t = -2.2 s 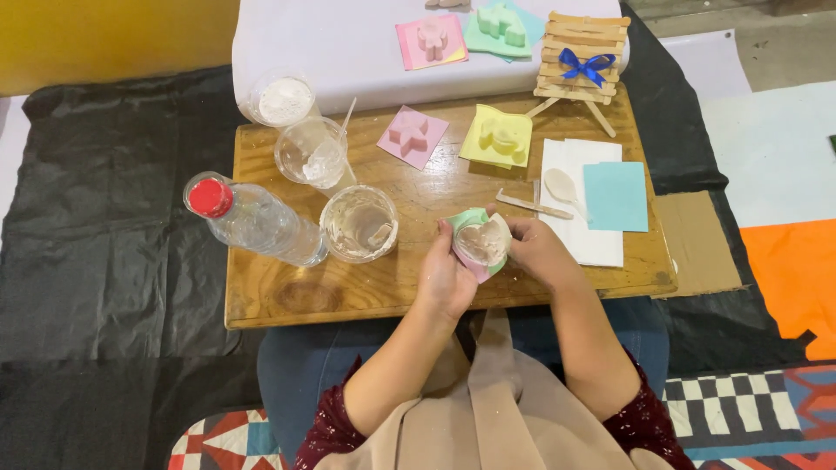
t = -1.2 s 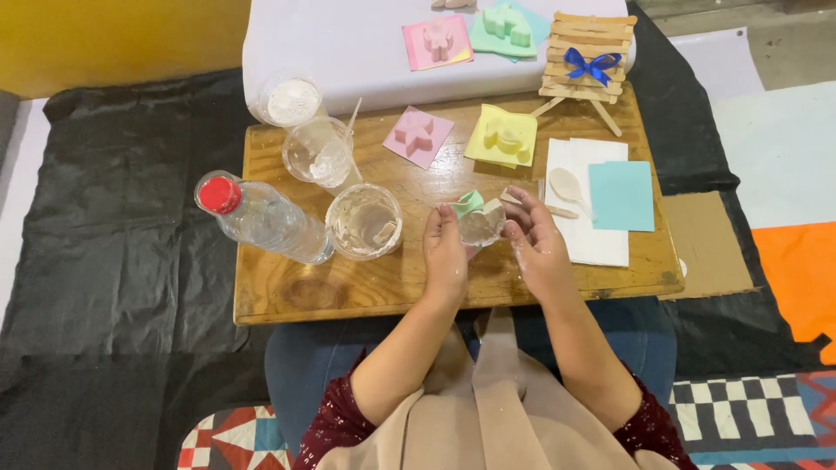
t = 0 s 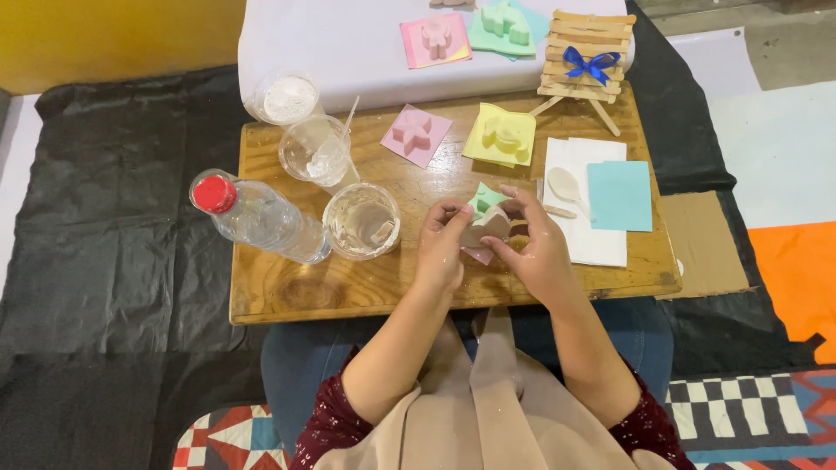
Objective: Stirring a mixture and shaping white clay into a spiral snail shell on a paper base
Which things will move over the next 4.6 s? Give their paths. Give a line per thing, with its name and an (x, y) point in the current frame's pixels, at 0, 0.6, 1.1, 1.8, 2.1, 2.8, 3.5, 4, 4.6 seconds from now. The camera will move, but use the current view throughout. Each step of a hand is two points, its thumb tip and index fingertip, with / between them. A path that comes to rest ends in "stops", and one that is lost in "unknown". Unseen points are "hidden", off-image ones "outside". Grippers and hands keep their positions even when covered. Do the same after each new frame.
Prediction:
white spiral snail shell: (486, 228) (487, 233) (491, 233) (495, 248) (501, 247) (519, 233) (482, 236) (483, 230) (468, 215)
green shell mold with pink base: (483, 213) (477, 213) (480, 213) (480, 214) (482, 212) (466, 227) (456, 209) stops
left hand: (472, 206)/(467, 206) (455, 207)/(452, 210) (457, 208)/(452, 210) (453, 210)/(448, 211) (452, 209)/(451, 210) (487, 256)/(449, 210) (459, 220)/(489, 217) (454, 217)/(472, 215) (424, 228)/(440, 193)
right hand: (480, 241)/(503, 186) (481, 240)/(500, 193) (485, 244)/(501, 189) (497, 251)/(501, 222) (500, 255)/(517, 252) (512, 244)/(539, 262) (488, 251)/(492, 241) (511, 230)/(523, 205) (534, 211)/(506, 193)

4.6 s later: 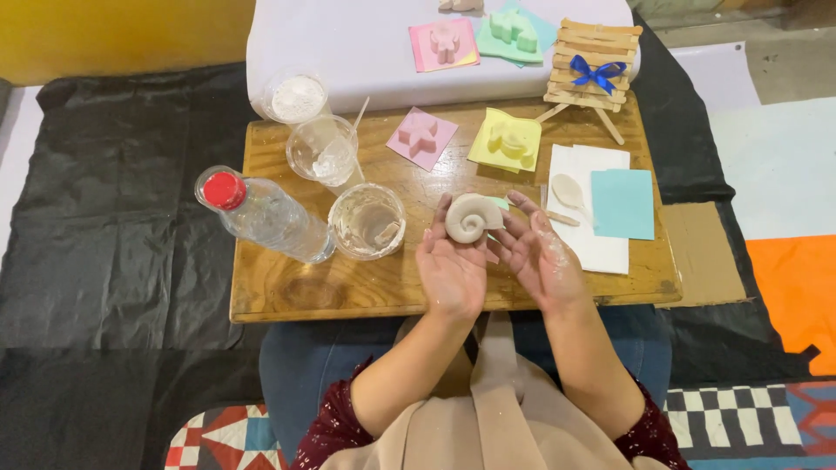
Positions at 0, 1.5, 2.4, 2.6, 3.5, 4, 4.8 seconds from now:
white spiral snail shell: (473, 218) (491, 225) (489, 224) (486, 222) (463, 212) (456, 207) (481, 232)
flat wooden craft stick: (554, 215) (554, 215) (554, 215) (554, 215) (544, 208) (548, 199) (530, 186)
left hand: (429, 230)/(446, 195) (455, 228)/(477, 205) (461, 229)/(472, 204) (460, 231)/(470, 209) (436, 223)/(445, 201) (430, 216)/(443, 199) (449, 239)/(460, 226)
right hand: (539, 215)/(511, 197) (520, 209)/(530, 165) (534, 254)/(535, 174) (548, 250)/(522, 172) (575, 209)/(568, 192) (557, 211)/(560, 206) (545, 200)/(533, 189)

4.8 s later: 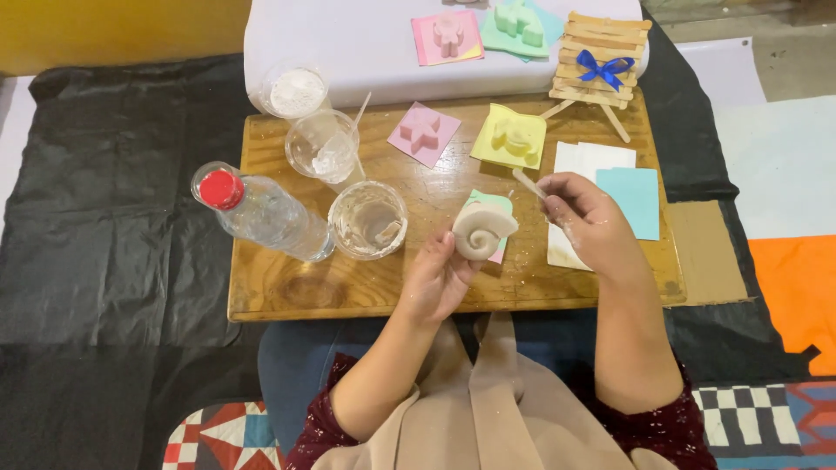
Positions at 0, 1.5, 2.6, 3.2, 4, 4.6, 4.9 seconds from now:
white spiral snail shell: (482, 231) (485, 208) (511, 202) (506, 213) (509, 214) (507, 215) (519, 210)
flat wooden craft stick: (534, 187) (570, 210) hidden hidden hidden hidden hidden
left hand: (450, 238)/(461, 225) (455, 213)/(463, 197) (469, 211)/(468, 193) (480, 206)/(494, 184) (496, 249)/(495, 203) (495, 246)/(495, 194) (471, 220)/(483, 218)
right hand: (548, 199)/(536, 188) (522, 198)/(500, 186) (546, 188)/(523, 183) (536, 195)/(513, 189) (543, 197)/(521, 189) (542, 200)/(522, 190) (557, 196)/(531, 185)

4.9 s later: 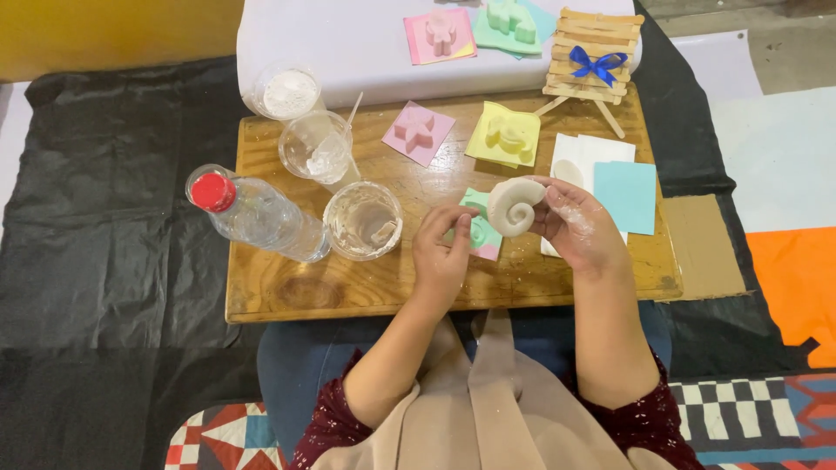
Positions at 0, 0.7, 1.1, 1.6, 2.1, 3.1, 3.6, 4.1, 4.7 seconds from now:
white spiral snail shell: (515, 206) (515, 207) (498, 210) (483, 218) (481, 211) (485, 222) (481, 223) (481, 219) (482, 216)
flat wooden craft stick: hidden hidden hidden hidden hidden (518, 198) (503, 200) stops
left hand: (466, 217)/(478, 215) (470, 229)/(486, 201) (487, 219)/(484, 194) (477, 220)/(477, 208) (456, 211)/(460, 208) (489, 230)/(477, 216) (484, 227)/(477, 209) (487, 227)/(460, 196) (485, 227)/(460, 197)
right hand: (552, 191)/(526, 181) (553, 190)/(525, 179) (532, 196)/(513, 185) (527, 201)/(510, 197) (541, 180)/(518, 191) (542, 208)/(524, 191) (525, 209)/(516, 201) (539, 211)/(515, 208) (537, 208)/(520, 211)

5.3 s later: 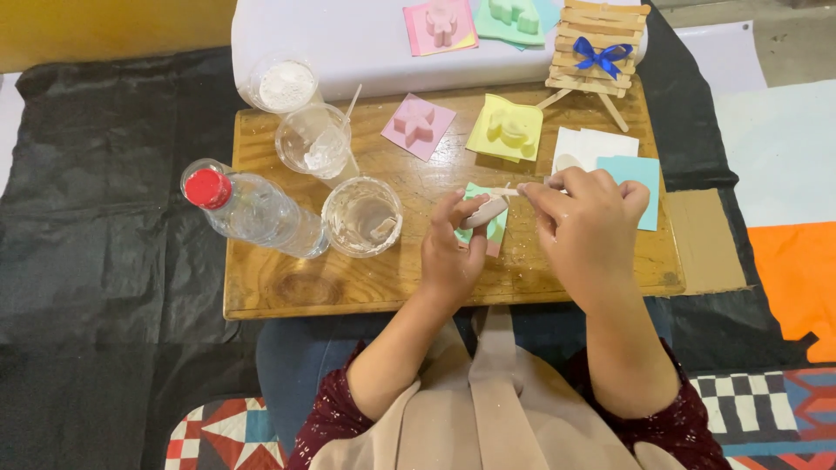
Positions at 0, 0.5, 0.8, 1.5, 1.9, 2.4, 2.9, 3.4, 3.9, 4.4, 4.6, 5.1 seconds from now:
right hand: (550, 199)/(529, 199) (542, 203)/(522, 204) (545, 204)/(521, 206) (539, 215)/(518, 209) (542, 214)/(520, 207) (538, 211)/(519, 208) (551, 199)/(536, 204) (549, 194)/(528, 195) (548, 202)/(531, 203) (528, 204)/(515, 199) (526, 209)/(514, 200) (540, 211)/(526, 204)

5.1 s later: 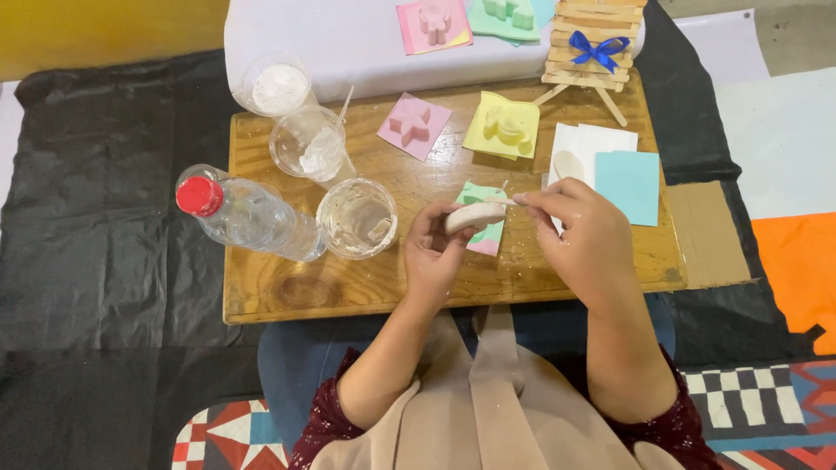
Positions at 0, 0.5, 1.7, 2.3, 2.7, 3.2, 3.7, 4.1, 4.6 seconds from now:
white spiral snail shell: (474, 217) (471, 216) (462, 209) (460, 205) (451, 197) stops
flat wooden craft stick: (507, 201) (503, 193) (504, 200) (505, 216) (513, 215) (514, 215) (526, 214) (517, 204) hidden
left hand: (478, 227)/(458, 208) (471, 225)/(451, 205) (458, 216)/(439, 198) (448, 210)/(443, 196) (437, 201)/(434, 189) stops
right hand: (535, 210)/(521, 203) (539, 211)/(518, 199) (534, 219)/(514, 206) (524, 223)/(505, 213) (544, 225)/(518, 214) (539, 228)/(521, 218) (539, 225)/(543, 218) (512, 208)/(515, 207) (495, 209)/(498, 208)

